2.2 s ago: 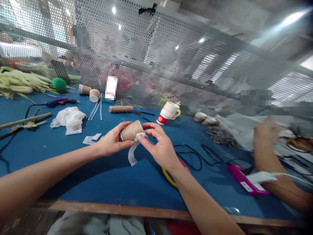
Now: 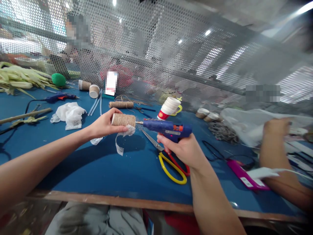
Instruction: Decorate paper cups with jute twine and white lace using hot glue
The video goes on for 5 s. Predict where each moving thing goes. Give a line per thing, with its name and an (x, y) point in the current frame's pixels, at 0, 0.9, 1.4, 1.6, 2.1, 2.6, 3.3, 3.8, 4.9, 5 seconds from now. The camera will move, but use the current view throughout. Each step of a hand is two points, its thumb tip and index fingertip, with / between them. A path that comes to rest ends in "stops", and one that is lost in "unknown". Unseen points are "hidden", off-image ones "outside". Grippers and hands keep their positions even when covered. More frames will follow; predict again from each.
right hand: (158, 136)/(161, 142) (157, 135)/(166, 146) (157, 135)/(159, 143) (156, 134)/(159, 142) (156, 135)/(157, 140) (157, 133)/(158, 140) (159, 134)/(165, 143) (159, 133)/(164, 141) (158, 134)/(164, 144) (157, 136)/(163, 144)

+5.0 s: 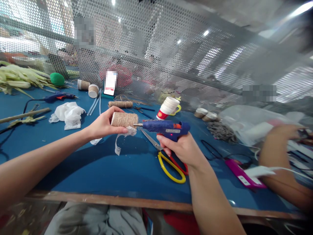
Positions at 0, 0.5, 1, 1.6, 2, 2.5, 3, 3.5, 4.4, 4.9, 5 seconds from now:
white lace strip: (121, 136) (121, 138) (120, 138) (121, 139) (121, 138) (120, 139) (121, 141) (125, 136) (125, 133) (126, 130) (126, 130)
blue hot glue gun: (169, 129) (170, 125) (171, 127) (172, 124) (171, 126) (172, 125) (172, 123) (172, 126) (168, 118) (157, 125) (155, 124)
left hand: (129, 131)/(123, 115) (129, 135)/(124, 117) (128, 133)/(123, 114) (129, 135)/(125, 116) (129, 135)/(124, 115) (130, 134)/(125, 115) (131, 137)/(126, 117) (131, 131)/(124, 116) (131, 129)/(123, 112) (129, 122)/(122, 115) (129, 122)/(123, 116)
right hand: (156, 135)/(162, 143) (158, 131)/(163, 140) (159, 134)/(166, 143) (159, 131)/(164, 140) (158, 133)/(163, 141) (159, 133)/(163, 142) (159, 131)/(163, 139) (158, 135)/(163, 141) (158, 118)/(163, 125) (155, 121)/(158, 125) (153, 118)/(152, 120)

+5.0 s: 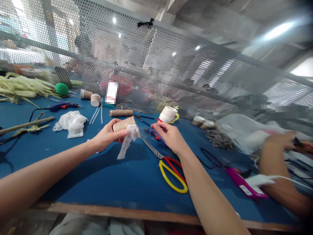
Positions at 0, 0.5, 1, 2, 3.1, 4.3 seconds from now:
twine-wrapped paper cup: (124, 125) (128, 130) (137, 126) (128, 154) (128, 162) (130, 140)
white lace strip: (128, 139) (131, 143) (139, 135) (131, 140) (133, 149) (136, 138)
left hand: (131, 131)/(124, 125) (134, 136)/(127, 130) (139, 148)/(127, 129) (124, 130)/(119, 132) (124, 142)/(119, 144) (134, 150)/(134, 133)
right hand: (153, 128)/(151, 129) (139, 137)/(135, 135) (146, 130)/(145, 131) (142, 151)/(140, 151) (142, 157)/(141, 158) (136, 141)/(134, 139)

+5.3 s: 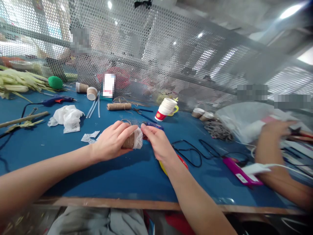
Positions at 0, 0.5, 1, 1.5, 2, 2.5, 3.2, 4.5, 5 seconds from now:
twine-wrapped paper cup: (131, 138) (129, 135) (129, 133) (128, 136) (128, 136) (130, 135) (123, 136) (125, 140) (120, 138)
white lace strip: (138, 138) (134, 133) (135, 132) (135, 129) (134, 128) (135, 133) (129, 134) (134, 133) (118, 140)
left hand: (133, 149)/(137, 128) (133, 144)/(131, 124) (137, 140)/(129, 124) (134, 129)/(129, 127) (134, 127)/(130, 126) (136, 147)/(132, 121) (127, 118)/(130, 126) (128, 127)/(133, 129) (121, 123)/(123, 127)
right hand: (140, 124)/(139, 134) (136, 129)/(136, 135) (140, 127)/(139, 131) (139, 129)/(139, 130) (146, 124)/(138, 130) (136, 134)/(135, 138) (135, 144)/(137, 147) (135, 141)/(134, 143) (131, 150)/(126, 153)

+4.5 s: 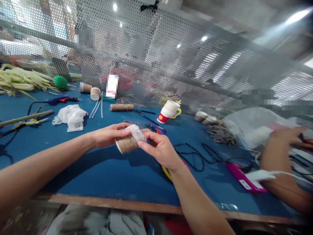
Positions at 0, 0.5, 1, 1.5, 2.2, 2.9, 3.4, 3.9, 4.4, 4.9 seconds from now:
twine-wrapped paper cup: (129, 141) (123, 139) (124, 135) (131, 130) (127, 129) (126, 123) (125, 123) (126, 124) (125, 124) (124, 123)
white lace strip: (137, 134) (122, 140) (123, 136) (134, 154) (133, 140) (133, 136) (129, 136) (129, 137) (121, 138) (123, 135)
blue hot glue gun: (158, 130) (158, 130) (158, 130) (158, 130) (158, 130) (158, 130) (158, 130) (159, 130) (170, 113) (171, 132)
left hand: (132, 128)/(137, 130) (125, 124)/(126, 128) (125, 121)/(122, 125) (133, 166)/(132, 165) (134, 128)/(132, 125) (131, 119)/(129, 121) (134, 127)/(129, 121) (135, 131)/(130, 121) (132, 132)/(127, 120) (129, 129)/(123, 119)
right hand: (139, 143)/(138, 144) (134, 151)/(129, 154) (134, 145)/(130, 149) (139, 138)/(138, 138) (141, 136)/(141, 126) (131, 141)/(133, 145) (171, 114)/(166, 119) (159, 133)/(161, 136) (164, 123)/(167, 127) (157, 140)/(159, 145)

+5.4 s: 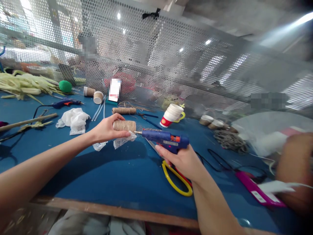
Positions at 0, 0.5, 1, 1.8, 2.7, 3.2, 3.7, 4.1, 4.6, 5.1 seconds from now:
twine-wrapped paper cup: (125, 126) (125, 127) (126, 128) (127, 130) stops
white lace strip: (123, 140) (124, 141) (124, 142) (125, 144) (125, 146) (127, 144) (127, 144) (128, 148) (126, 147) (128, 144)
blue hot glue gun: (167, 139) (168, 139) (170, 139) (172, 136) (172, 134) (169, 137) (171, 138) (174, 134) (176, 137) (173, 139)
left hand: (131, 133)/(124, 123) (131, 134)/(125, 123) (132, 135)/(125, 126) (132, 138)/(126, 127) (132, 140)/(127, 127) (132, 138)/(126, 127) (132, 138)/(126, 125) (133, 143)/(128, 127) (132, 141)/(126, 125) (133, 139)/(128, 126)
right hand: (156, 146)/(166, 159) (156, 147)/(167, 160) (157, 146)/(161, 153) (159, 143)/(160, 148) (159, 142)/(161, 148) (158, 144)/(161, 152) (159, 144)/(160, 149) (161, 141)/(166, 152) (162, 143)/(166, 150) (160, 145)/(163, 153)

